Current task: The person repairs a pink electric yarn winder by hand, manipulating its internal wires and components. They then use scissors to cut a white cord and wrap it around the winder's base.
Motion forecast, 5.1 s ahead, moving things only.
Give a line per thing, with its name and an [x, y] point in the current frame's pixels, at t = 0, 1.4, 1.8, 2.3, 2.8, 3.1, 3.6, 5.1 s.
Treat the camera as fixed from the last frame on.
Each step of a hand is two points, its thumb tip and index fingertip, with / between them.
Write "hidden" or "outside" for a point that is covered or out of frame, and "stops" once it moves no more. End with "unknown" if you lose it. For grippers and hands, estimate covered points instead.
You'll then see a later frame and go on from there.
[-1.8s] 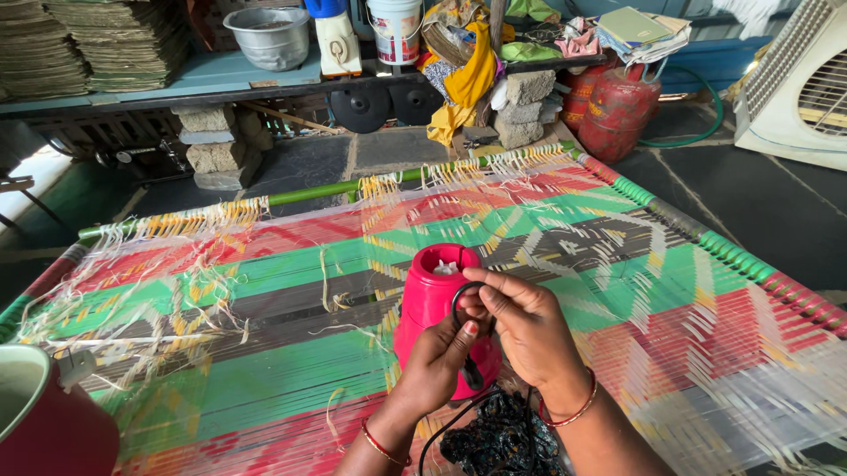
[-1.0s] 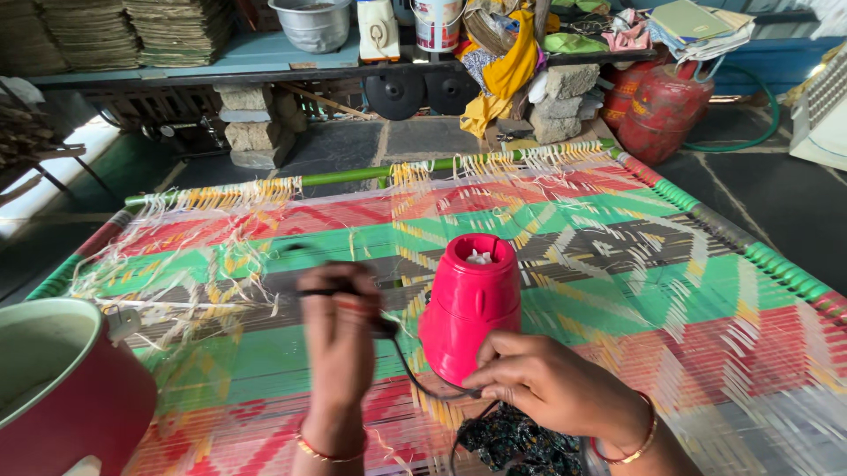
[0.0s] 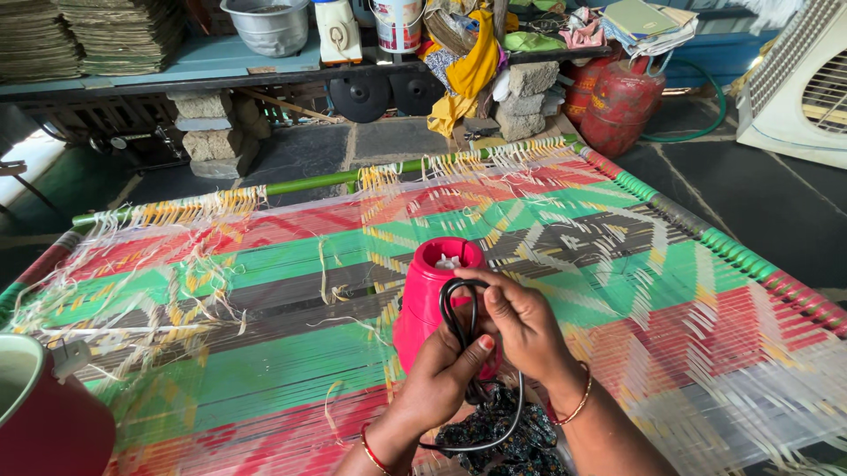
black power cord: [467, 337] [226, 318] [455, 335] [491, 349] [512, 345] [505, 345] [502, 337] [524, 333]
dark floral cloth: [503, 436] [503, 436] [503, 436] [503, 436] [503, 436] [503, 436] [484, 452] [514, 440]
left hand: [493, 337]/[500, 314] [235, 290]/[240, 295] [483, 373]/[455, 333] [496, 356]/[496, 349] [525, 355]/[522, 345] [522, 348]/[527, 341] [515, 341]/[511, 337] [515, 356]/[505, 353]
right hand: [489, 290]/[460, 274] [430, 340]/[429, 334] [470, 338]/[470, 328] [516, 324]/[516, 307] [522, 315]/[513, 300] [530, 317]/[524, 300] [488, 451]/[483, 417] [527, 355]/[529, 359]

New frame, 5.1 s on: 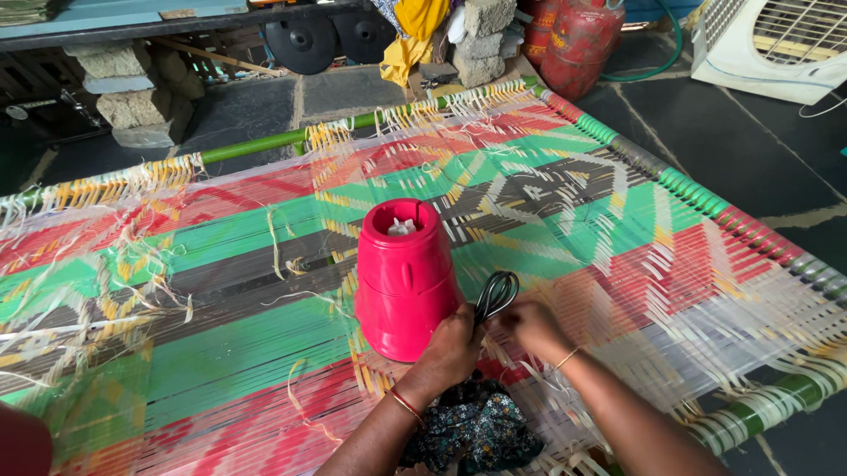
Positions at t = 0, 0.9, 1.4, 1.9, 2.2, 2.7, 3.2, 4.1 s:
black power cord: [491, 299] [501, 309] [512, 322] [541, 340] [549, 348] [548, 373] [565, 359] [477, 297]
left hand: [483, 323]/[473, 320] [491, 335]/[482, 327] [511, 345]/[510, 350] [512, 370]/[512, 351] [516, 368]/[519, 355] [526, 397]/[523, 372] [536, 375]/[534, 353] [483, 316]/[487, 300]
right hand: [496, 318]/[498, 322] [518, 355]/[518, 354] [522, 345]/[515, 351] [527, 384]/[526, 390] [576, 420]/[577, 417] [503, 450]/[509, 459] [440, 395]/[412, 396] [492, 318]/[478, 314]

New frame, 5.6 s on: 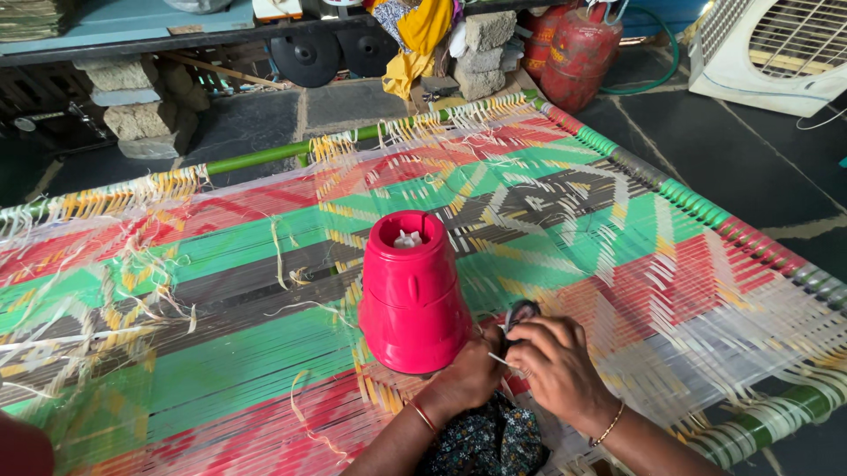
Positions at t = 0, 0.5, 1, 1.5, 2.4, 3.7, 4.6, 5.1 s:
black power cord: [517, 321] [516, 359] [518, 354] [514, 322] [513, 360] [537, 372] [545, 339] [524, 322]
left hand: [512, 362]/[506, 339] [507, 367]/[509, 346] [505, 369]/[498, 344] [503, 346]/[498, 324] [501, 358]/[510, 342] [494, 364]/[517, 328] [505, 345]/[507, 329] [515, 365]/[496, 291]
right hand: [520, 361]/[514, 355] [521, 340]/[521, 338] [512, 330]/[515, 325] [508, 339]/[502, 347] [522, 359]/[524, 348] [619, 327]/[615, 327] [563, 366]/[566, 313] [536, 320]/[525, 297]

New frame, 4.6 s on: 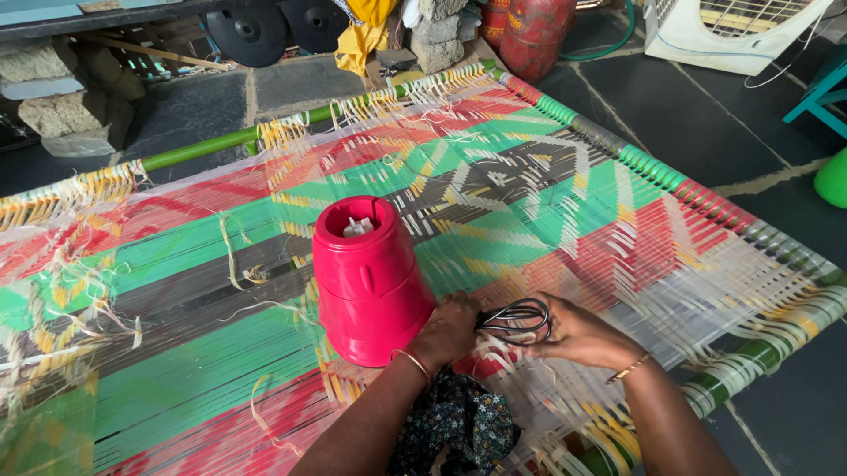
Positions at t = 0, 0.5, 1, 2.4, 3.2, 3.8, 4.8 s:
black power cord: [512, 321] [488, 309] [454, 310] [444, 307] [450, 312] [453, 311] [459, 314]
thin white string: hidden hidden hidden [509, 344] [558, 357] [552, 362] [550, 360]
left hand: [473, 331]/[474, 314] [481, 353]/[459, 278] [477, 331]/[471, 300] [462, 309]/[451, 305] [466, 314]/[456, 311] [469, 316]/[459, 312] [476, 322]/[467, 317]
right hand: [531, 348]/[532, 294] [500, 306]/[488, 284] [447, 309]/[437, 287] [542, 351]/[540, 355] [593, 376]/[588, 372] [569, 351]/[556, 349] [568, 394]/[569, 377]

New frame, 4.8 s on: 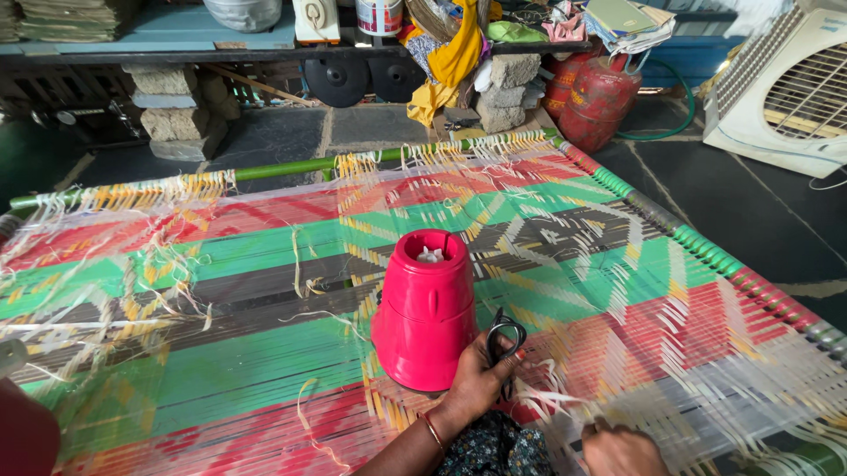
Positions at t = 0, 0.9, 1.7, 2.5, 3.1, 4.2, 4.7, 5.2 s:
black power cord: [503, 345] [512, 349] [494, 341] [487, 340] [485, 338] stops
thin white string: [582, 413] hidden [525, 292] [535, 308] [549, 339] [509, 343] [510, 337] [504, 344]
left hand: [519, 356]/[510, 350] [524, 365]/[518, 351] [510, 345]/[501, 341] [502, 346]/[499, 335] [503, 339]/[504, 321] [503, 339]/[506, 334] [499, 331]/[500, 333] [498, 333]/[501, 330]
right hand: [598, 450]/[601, 433] [563, 414]/[567, 414] [550, 294]/[545, 291] [548, 307]/[535, 316] [561, 321]/[551, 317] [507, 329]/[492, 322] [519, 339]/[506, 321] [504, 359]/[489, 335]

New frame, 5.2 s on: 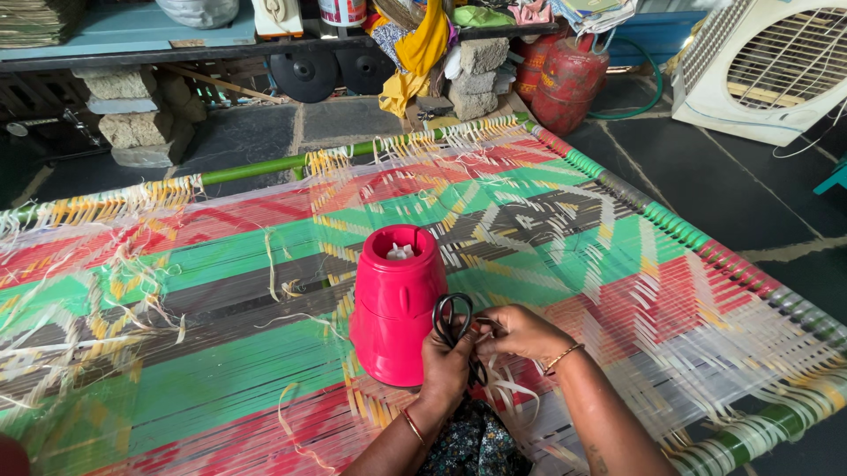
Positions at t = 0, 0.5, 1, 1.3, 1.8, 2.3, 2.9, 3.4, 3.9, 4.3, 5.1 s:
black power cord: [457, 332] [448, 328] [449, 327] [450, 327] [454, 326] [463, 329] [461, 327] [495, 312] [495, 323] [477, 323] [482, 320]
thin white string: [482, 337] [494, 325] [513, 322] [520, 324] [523, 326] [489, 338] [513, 342] [506, 301] [492, 313] [491, 330] [495, 326]
left hand: [474, 327]/[477, 323] [466, 327]/[468, 322] [467, 326]/[468, 323] [469, 331]/[470, 325] [471, 332]/[473, 329] [477, 339]/[479, 327] [475, 332]/[475, 324] [496, 330]/[487, 323] [499, 338]/[491, 323] [477, 327]/[482, 332] [482, 341]/[487, 316]
right hand: [482, 352]/[466, 329] [520, 309]/[508, 313] [554, 313]/[546, 308] [564, 306]/[560, 309] [572, 305]/[574, 309] [490, 313]/[475, 307] [534, 315]/[522, 297] [487, 309]/[497, 311] [493, 286]/[501, 295] [491, 300]/[495, 309] [488, 312]/[485, 320]

